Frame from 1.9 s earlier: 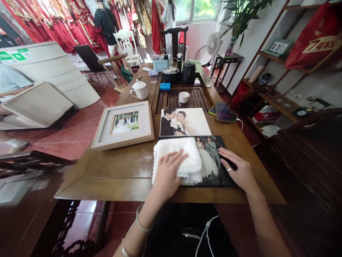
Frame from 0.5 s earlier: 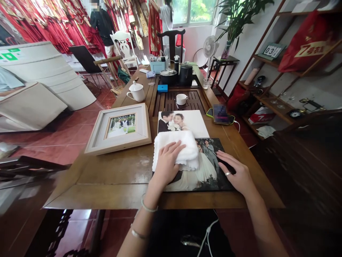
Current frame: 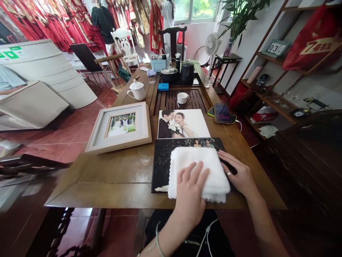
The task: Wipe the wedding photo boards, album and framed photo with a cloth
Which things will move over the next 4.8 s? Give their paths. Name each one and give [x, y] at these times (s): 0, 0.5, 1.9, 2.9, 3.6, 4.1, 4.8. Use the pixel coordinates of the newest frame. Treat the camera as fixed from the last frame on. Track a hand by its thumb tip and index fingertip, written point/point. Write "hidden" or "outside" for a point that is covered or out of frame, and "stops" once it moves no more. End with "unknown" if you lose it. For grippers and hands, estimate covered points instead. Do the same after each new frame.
folded white cloth: [199, 173] [209, 164] [202, 160] [169, 175] [211, 178] [203, 178] [175, 172]
left hand: [196, 197]/[210, 171] [210, 178]/[219, 161] [204, 176]/[212, 157] [165, 199]/[180, 171] [217, 200]/[222, 175] [199, 202]/[212, 175] [173, 195]/[186, 167]

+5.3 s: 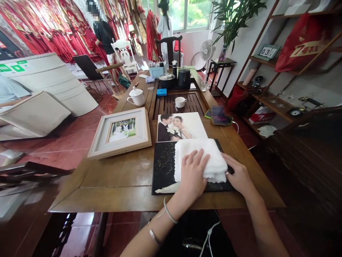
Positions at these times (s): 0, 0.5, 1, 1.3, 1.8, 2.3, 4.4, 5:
folded white cloth: [200, 159] [184, 159] [178, 174] [175, 153] [171, 166] [174, 172] [117, 180] [116, 178]
left hand: [201, 175]/[209, 156] [183, 176]/[192, 155] [171, 200]/[188, 170] [173, 168]/[183, 150] [166, 187]/[179, 162] [170, 194]/[183, 167] [126, 194]/[119, 191] [127, 192]/[120, 189]
right hand: [222, 165]/[215, 157] [219, 163]/[214, 157] [219, 164]/[214, 157] [219, 164]/[214, 157] [219, 164]/[214, 156] [219, 164]/[214, 157] [176, 193]/[165, 181] [170, 198]/[153, 197]

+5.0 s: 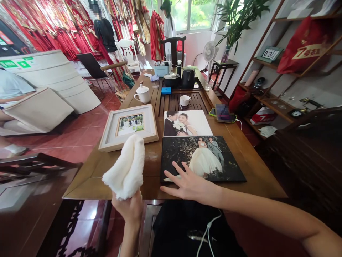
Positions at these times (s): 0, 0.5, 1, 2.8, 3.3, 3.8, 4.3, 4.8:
folded white cloth: [127, 168] [124, 167] [126, 168] [177, 168] [170, 168] [162, 169] [167, 163] [168, 162]
dark wedding photo board with white back and stand: [200, 158] [201, 158] [202, 161] [228, 151] [219, 157] [208, 162] [201, 163] [201, 163]
left hand: [137, 182]/[130, 178] [136, 178]/[127, 176] [138, 178]/[131, 178] [178, 178]/[176, 177] unknown
right hand: [178, 188]/[161, 187] [181, 187]/[179, 184] [181, 192]/[171, 185] [267, 157]/[271, 150] [251, 161]/[254, 154] [237, 176]/[251, 168] [232, 188]/[239, 177] [237, 185]/[246, 186]

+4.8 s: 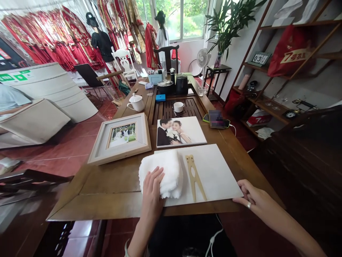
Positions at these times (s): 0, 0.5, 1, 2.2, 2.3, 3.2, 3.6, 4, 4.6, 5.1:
folded white cloth: [161, 173] [159, 172] [163, 174] [163, 171] [163, 170] [169, 162] [167, 159] [170, 160] [170, 175] [168, 163]
left hand: [157, 189]/[166, 176] [155, 189]/[164, 172] [159, 197]/[172, 173] [165, 190]/[171, 168] [162, 189]/[170, 166] [168, 178]/[176, 159] [160, 174]/[174, 155] [184, 169]/[178, 154] [169, 189]/[181, 167] [170, 173]/[178, 155]
right hand: [234, 195]/[243, 196] [232, 180]/[230, 174] [218, 172]/[218, 157] [211, 163]/[206, 156] [212, 164]/[206, 157] [215, 162]/[210, 158] stops

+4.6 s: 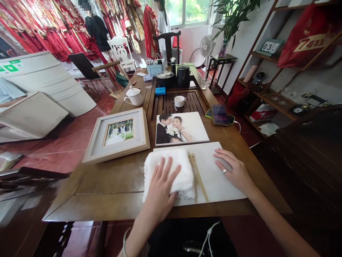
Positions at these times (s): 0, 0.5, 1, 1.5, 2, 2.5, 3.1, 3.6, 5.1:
folded white cloth: [169, 175] [167, 162] [181, 171] [183, 195] [197, 159] [203, 165] [209, 162] [214, 167] [179, 179]
left hand: [169, 189]/[182, 167] [170, 173]/[178, 154] [179, 189]/[193, 166] [174, 216]/[198, 191] [200, 172]/[207, 153] [204, 179]/[214, 168] [216, 171]/[221, 155] [219, 176]/[225, 166] [174, 201]/[191, 175]
right hand: [217, 162]/[212, 157] [217, 162]/[212, 159] [217, 163]/[212, 158] [217, 162]/[213, 158] [220, 163]/[214, 158] [221, 164]/[215, 155] [224, 164]/[222, 148] [224, 160]/[224, 144] [215, 162]/[214, 153]

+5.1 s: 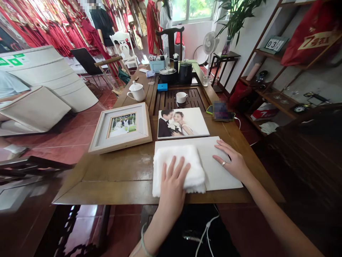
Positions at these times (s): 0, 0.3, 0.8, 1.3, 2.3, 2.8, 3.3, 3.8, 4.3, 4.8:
folded white cloth: [179, 170] [173, 182] [169, 149] [173, 171] [190, 153] [195, 174] [197, 163] [197, 153] [208, 176] [209, 149]
left hand: [174, 190]/[191, 166] [165, 206]/[186, 177] [167, 161]/[180, 144] [166, 192]/[185, 167] [191, 167]/[200, 149] [194, 200]/[206, 177] [201, 176]/[210, 156] [197, 164]/[208, 152] [213, 194]/[222, 174] [219, 159]/[222, 142]

